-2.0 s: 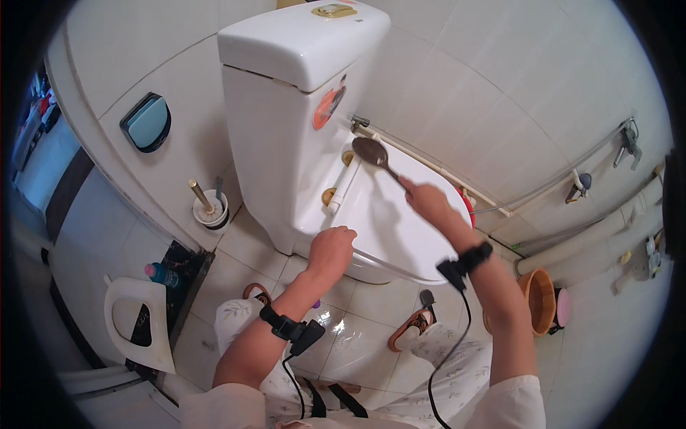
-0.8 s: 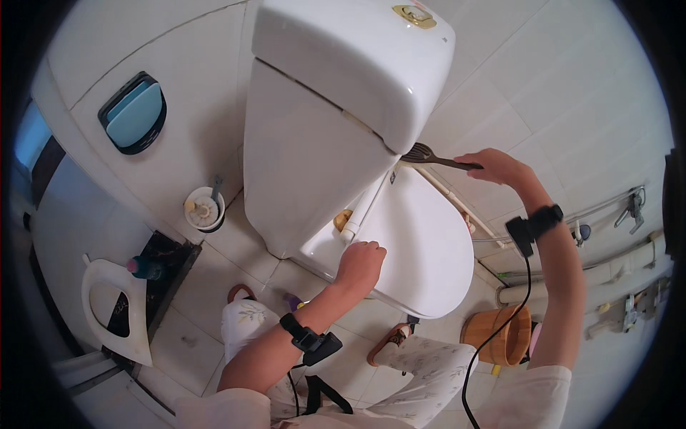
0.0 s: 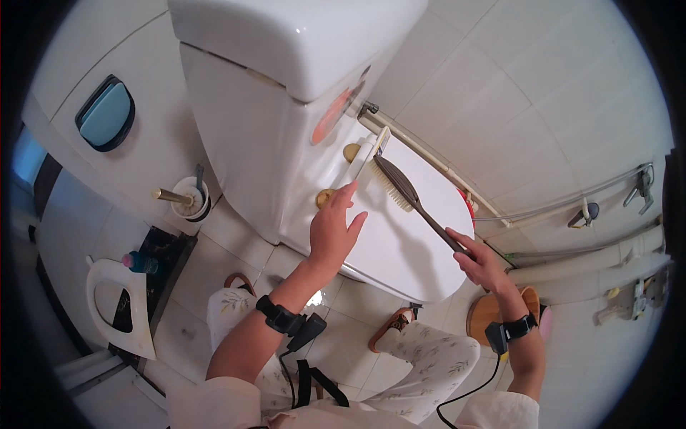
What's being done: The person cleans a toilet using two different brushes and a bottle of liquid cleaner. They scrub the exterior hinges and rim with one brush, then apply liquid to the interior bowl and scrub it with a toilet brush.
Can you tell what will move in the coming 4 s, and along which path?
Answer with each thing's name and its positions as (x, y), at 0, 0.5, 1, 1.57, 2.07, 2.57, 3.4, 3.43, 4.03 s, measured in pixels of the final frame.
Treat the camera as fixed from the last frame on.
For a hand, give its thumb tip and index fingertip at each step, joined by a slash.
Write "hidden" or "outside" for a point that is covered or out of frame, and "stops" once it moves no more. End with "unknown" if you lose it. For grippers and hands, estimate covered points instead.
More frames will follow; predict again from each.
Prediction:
long-handled brown scrub brush: (424, 213) (423, 256) (375, 287) (394, 276) (375, 296) (379, 313) (328, 286) (325, 285) (367, 235)
left hand: (362, 216)/(357, 186) (349, 222)/(346, 200) (303, 219)/(305, 200) (311, 237)/(315, 225) (301, 227)/(305, 214) (304, 230)/(308, 217) (346, 267)/(355, 238) (339, 266)/(349, 235) (341, 205)/(360, 190)
right hand: (457, 257)/(451, 232) (444, 302)/(438, 279) (398, 325)/(402, 301) (396, 318)/(401, 292) (383, 337)/(387, 314) (391, 352)/(397, 331) (330, 312)/(307, 306) (327, 316)/(304, 309) (366, 285)/(382, 262)

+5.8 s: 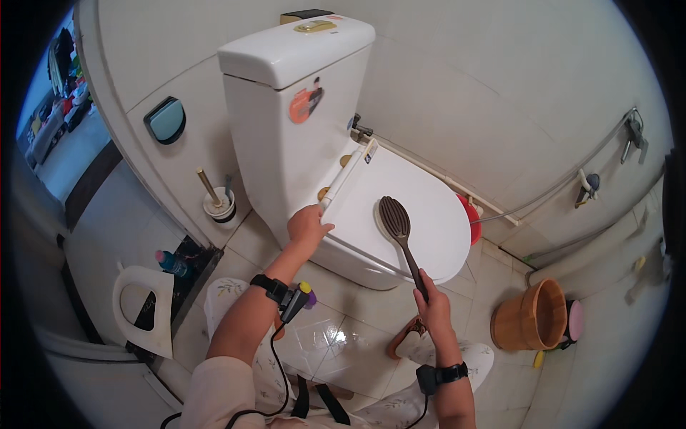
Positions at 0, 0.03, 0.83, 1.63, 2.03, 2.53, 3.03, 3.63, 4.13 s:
long-handled brown scrub brush: (406, 250) (408, 251) (394, 236) (362, 276) (410, 225) (405, 206) (448, 293) (405, 294) (441, 286)
left hand: (328, 226)/(320, 222) (328, 225)/(320, 221) (244, 220)/(234, 218) (233, 228)/(226, 226) (268, 245)/(260, 226) (290, 247)/(287, 223) stops
right hand: (419, 293)/(426, 272) (419, 293)/(426, 273) (404, 279)/(409, 256) (373, 315)/(378, 291) (416, 264)/(421, 243) (410, 237)/(414, 219) (438, 333)/(452, 316) (417, 331)/(426, 310) (436, 328)/(447, 310)

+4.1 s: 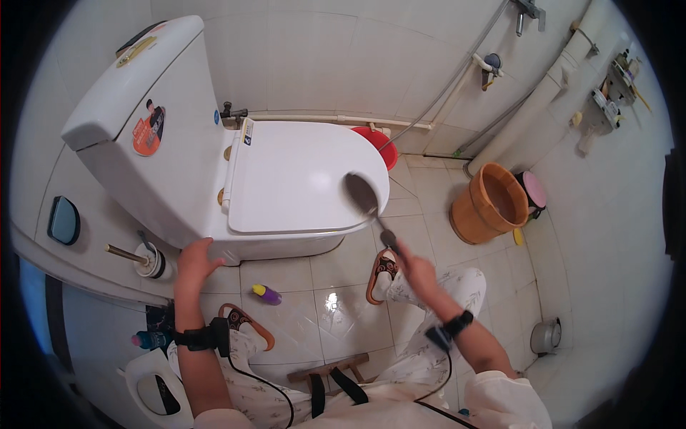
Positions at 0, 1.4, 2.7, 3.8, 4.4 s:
long-handled brown scrub brush: (382, 223) (388, 172) (397, 218) (365, 147) (305, 211)
right hand: (399, 264)/(399, 243) (397, 193)/(398, 185) (413, 227)/(422, 233) (366, 152)/(380, 165) (325, 217)/(343, 216)

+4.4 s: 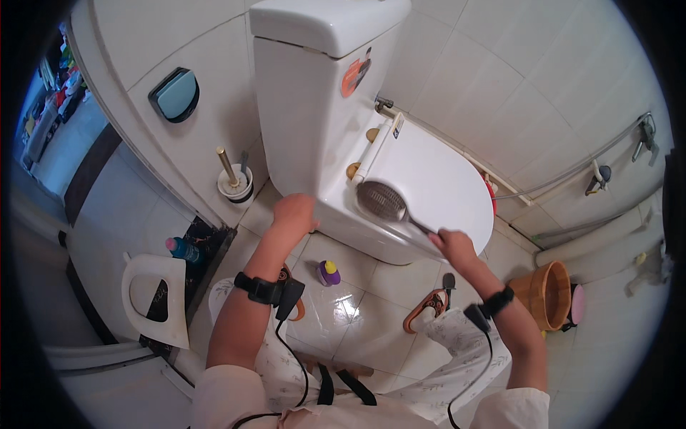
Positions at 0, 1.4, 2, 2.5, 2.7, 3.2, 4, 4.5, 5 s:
long-handled brown scrub brush: (414, 222) (337, 210) (337, 195) (333, 234) (331, 240) (346, 189) (368, 117) (402, 67) (397, 201)
left hand: (315, 222)/(309, 209) (295, 226)/(289, 210) (285, 224)/(278, 203) (333, 231)/(332, 233) (336, 233)/(337, 233) (330, 200)/(328, 196) (283, 165)/(285, 158) stops
right hand: (430, 237)/(442, 244) (338, 221)/(325, 233) (339, 203)/(325, 211) (330, 253)/(316, 263) (325, 279)/(324, 271) (340, 220)/(350, 200) (353, 177)/(379, 140) (384, 93)/(397, 78) (399, 248)/(409, 220)

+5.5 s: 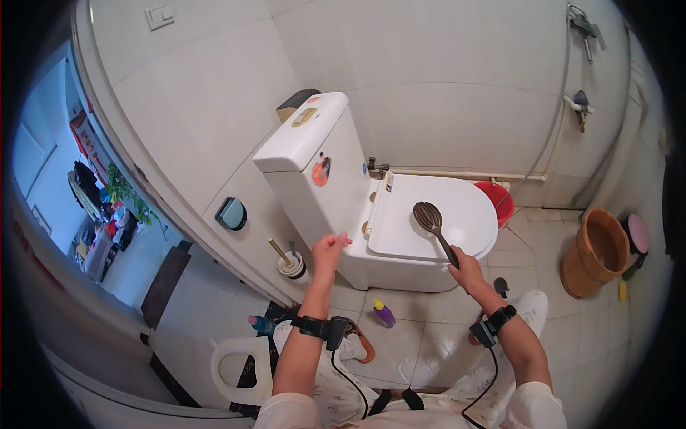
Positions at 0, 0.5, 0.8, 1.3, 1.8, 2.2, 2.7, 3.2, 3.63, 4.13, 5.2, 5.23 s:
long-handled brown scrub brush: (444, 242) (447, 254) (453, 271) (466, 266) (495, 245) (411, 240) (418, 202) (410, 226) (411, 197) (481, 268) (474, 275) (468, 274)
left hand: (344, 235)/(345, 238) (366, 237)/(364, 234) (370, 228)/(370, 226) (360, 223)/(365, 222) (358, 228)/(363, 226) (354, 231)/(358, 229) (358, 234)/(360, 231) (361, 237)/(363, 233) (366, 234)/(367, 231) (373, 238)/(375, 235) (364, 240)/(365, 237) (363, 241)/(365, 237)
right hand: (450, 265)/(453, 244) (460, 283)/(458, 265) (471, 303)/(470, 280) (481, 299)/(479, 277) (495, 274)/(498, 256) (438, 259)/(432, 240) (427, 222)/(426, 208) (425, 250)/(421, 232) (423, 214)/(423, 202) (487, 300)/(489, 278) (483, 301)/(485, 279) (479, 302)/(480, 279)

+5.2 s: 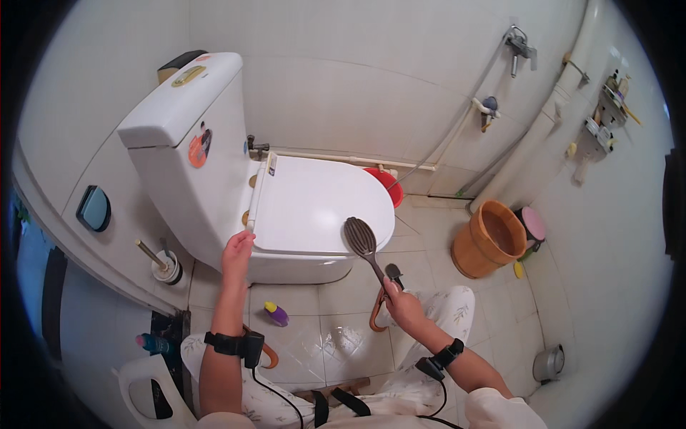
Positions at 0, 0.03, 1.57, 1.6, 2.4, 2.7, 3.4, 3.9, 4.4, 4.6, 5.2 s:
long-handled brown scrub brush: (376, 268) (370, 267) (240, 277) (241, 283) (298, 207) (248, 218) (242, 241) (253, 238) (253, 227) (252, 249) (245, 183)
left hand: (250, 236)/(250, 231) (249, 237)/(249, 232) (175, 252)/(186, 255) (174, 252)/(186, 255) (157, 259)/(169, 258) (148, 265)/(161, 264) (145, 267)/(158, 264) (145, 268)/(158, 265) (149, 263)/(161, 261) (150, 265)/(161, 263) (155, 262)/(166, 261)
right hand: (390, 294)/(390, 271) (386, 295)/(384, 272) (243, 306)/(247, 286) (248, 309)/(251, 289) (319, 243)/(309, 219) (281, 246)/(260, 231) (283, 252)/(256, 242) (297, 249)/(272, 239) (293, 242)/(270, 232) (298, 248)/(270, 241) (293, 220)/(266, 205)

